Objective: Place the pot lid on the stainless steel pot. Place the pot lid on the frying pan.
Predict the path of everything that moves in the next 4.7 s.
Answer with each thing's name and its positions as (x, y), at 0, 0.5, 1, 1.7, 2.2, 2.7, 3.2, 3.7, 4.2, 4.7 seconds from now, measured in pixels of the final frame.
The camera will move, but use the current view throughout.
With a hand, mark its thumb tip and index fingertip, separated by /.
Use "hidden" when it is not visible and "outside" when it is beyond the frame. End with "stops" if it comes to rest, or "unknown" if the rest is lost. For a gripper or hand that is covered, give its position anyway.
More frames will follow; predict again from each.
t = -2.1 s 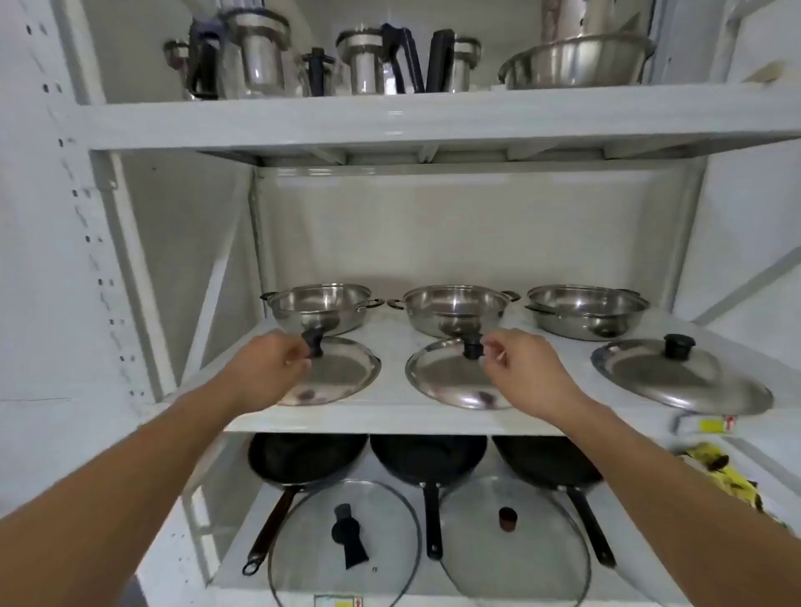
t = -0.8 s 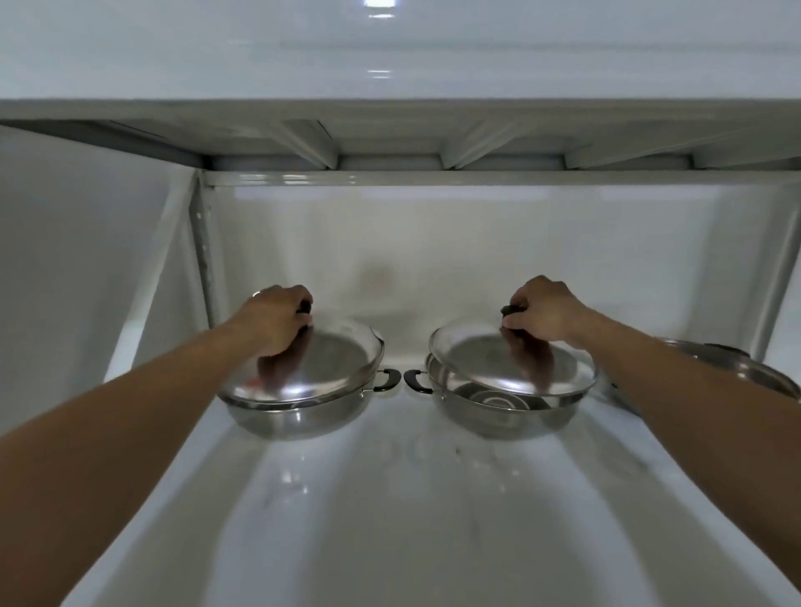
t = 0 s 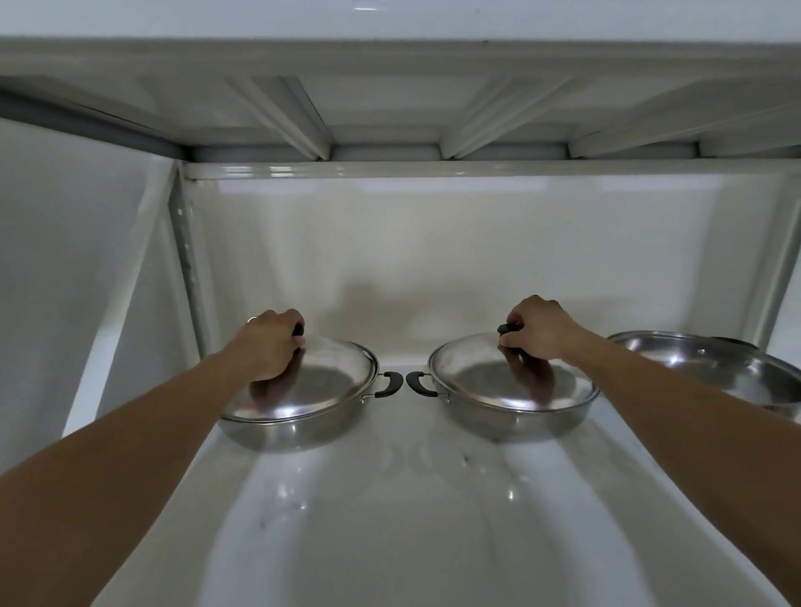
stainless steel lid with black knob: outside outside outside outside (797, 347) (661, 364) (655, 365) (642, 344) (642, 344) hidden
left hand: (299, 335)/(295, 329) (302, 336)/(296, 329) (307, 320)/(297, 298) (655, 386)/(675, 410) (654, 396)/(687, 409) (650, 390)/(679, 406) (653, 391)/(684, 407) (695, 387)/(720, 410) outside outside
right hand: (503, 343)/(526, 344) (502, 341)/(516, 340) (571, 312)/(571, 291) outside outside (712, 334)/(704, 328) (712, 336)/(700, 326) (786, 307)/(768, 285) outside outside

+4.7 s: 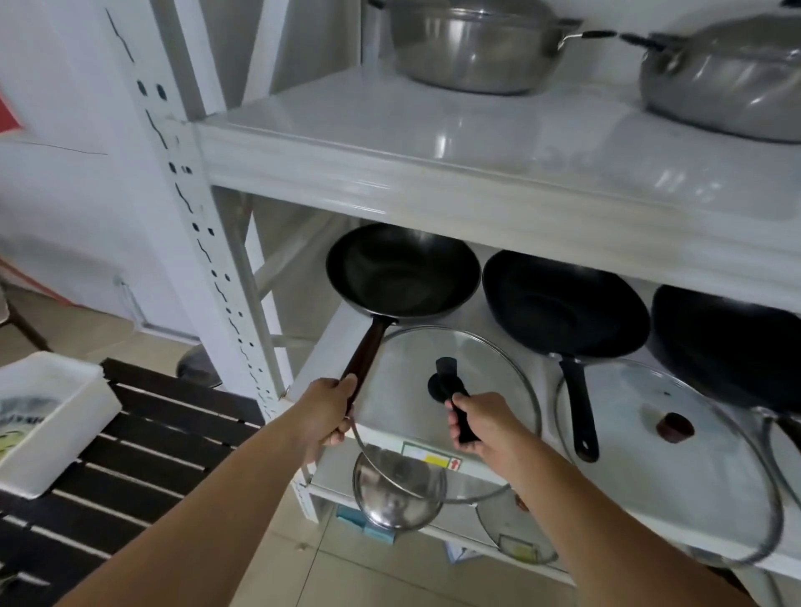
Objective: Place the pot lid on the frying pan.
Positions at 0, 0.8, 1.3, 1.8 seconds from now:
glass lid with black handle: (444, 411) (419, 354) (407, 268) (405, 270)
left hand: (353, 378)/(359, 399) (356, 376)/(360, 395) (354, 377)/(366, 383) (353, 376)/(366, 384)
right hand: (453, 403)/(444, 411) (445, 327)/(440, 326) (415, 244)/(408, 242) (412, 248)/(404, 245)

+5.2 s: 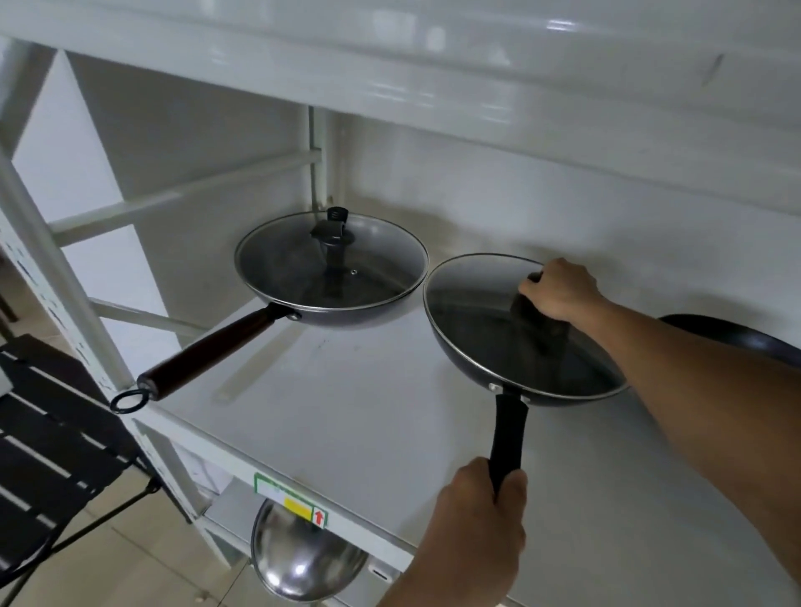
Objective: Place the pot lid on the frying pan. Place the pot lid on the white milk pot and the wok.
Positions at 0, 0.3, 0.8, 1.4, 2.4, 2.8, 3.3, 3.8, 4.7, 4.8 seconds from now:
glass lid with brown knob: outside outside outside outside (763, 409) (750, 400) (722, 364) (722, 364) hidden hidden
left hand: (519, 467)/(510, 492) (516, 463)/(515, 491) (651, 574)/(640, 542) outside outside outside outside outside (324, 524)/(332, 496) (325, 526)/(331, 502)
right hand: (524, 282)/(543, 294) (522, 284)/(543, 290) outside outside (797, 369)/outside (787, 367)/outside outside outside (448, 583)/(463, 575) (448, 584)/(462, 576)

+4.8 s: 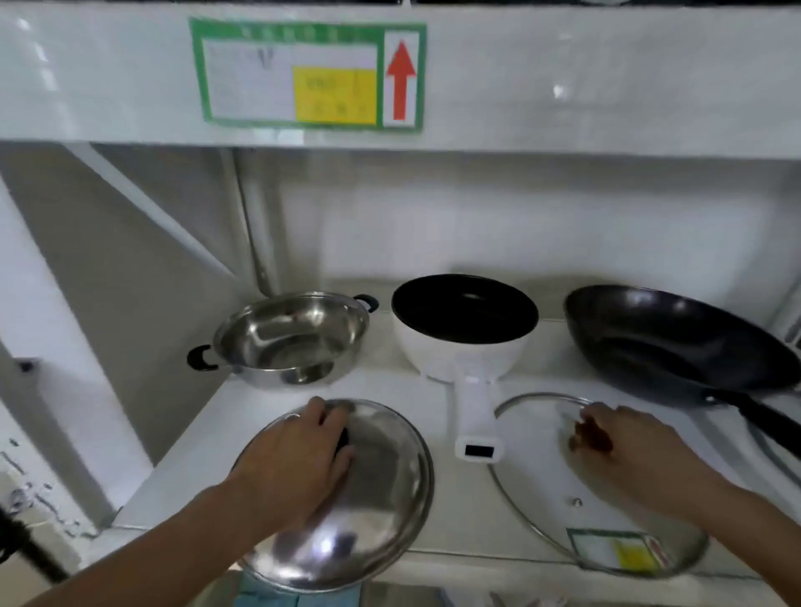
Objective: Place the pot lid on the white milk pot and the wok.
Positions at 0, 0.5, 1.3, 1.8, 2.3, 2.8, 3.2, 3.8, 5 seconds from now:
shiny steel lid with black knob: (333, 492) (246, 377) (300, 333) (297, 333) (299, 333) (377, 331) stops
glass lid with gold crown knob: (593, 482) (628, 374) (462, 307) stops
glass wok lid with long black handle: (778, 448) (778, 448) (778, 448) (778, 448) (778, 448) (778, 448) outside outside (615, 332)
left hand: (355, 437)/(350, 411) (264, 313)/(261, 313) (304, 293)/(296, 290) (303, 297)/(294, 298) (301, 295)/(292, 280) outside/(798, 516) outside outside outside
right hand: (574, 442)/(582, 431) (588, 316)/(589, 304) (452, 281)/(471, 279) (452, 285)/(472, 277) (458, 286)/(475, 270) outside outside outside (714, 305)/(701, 297)

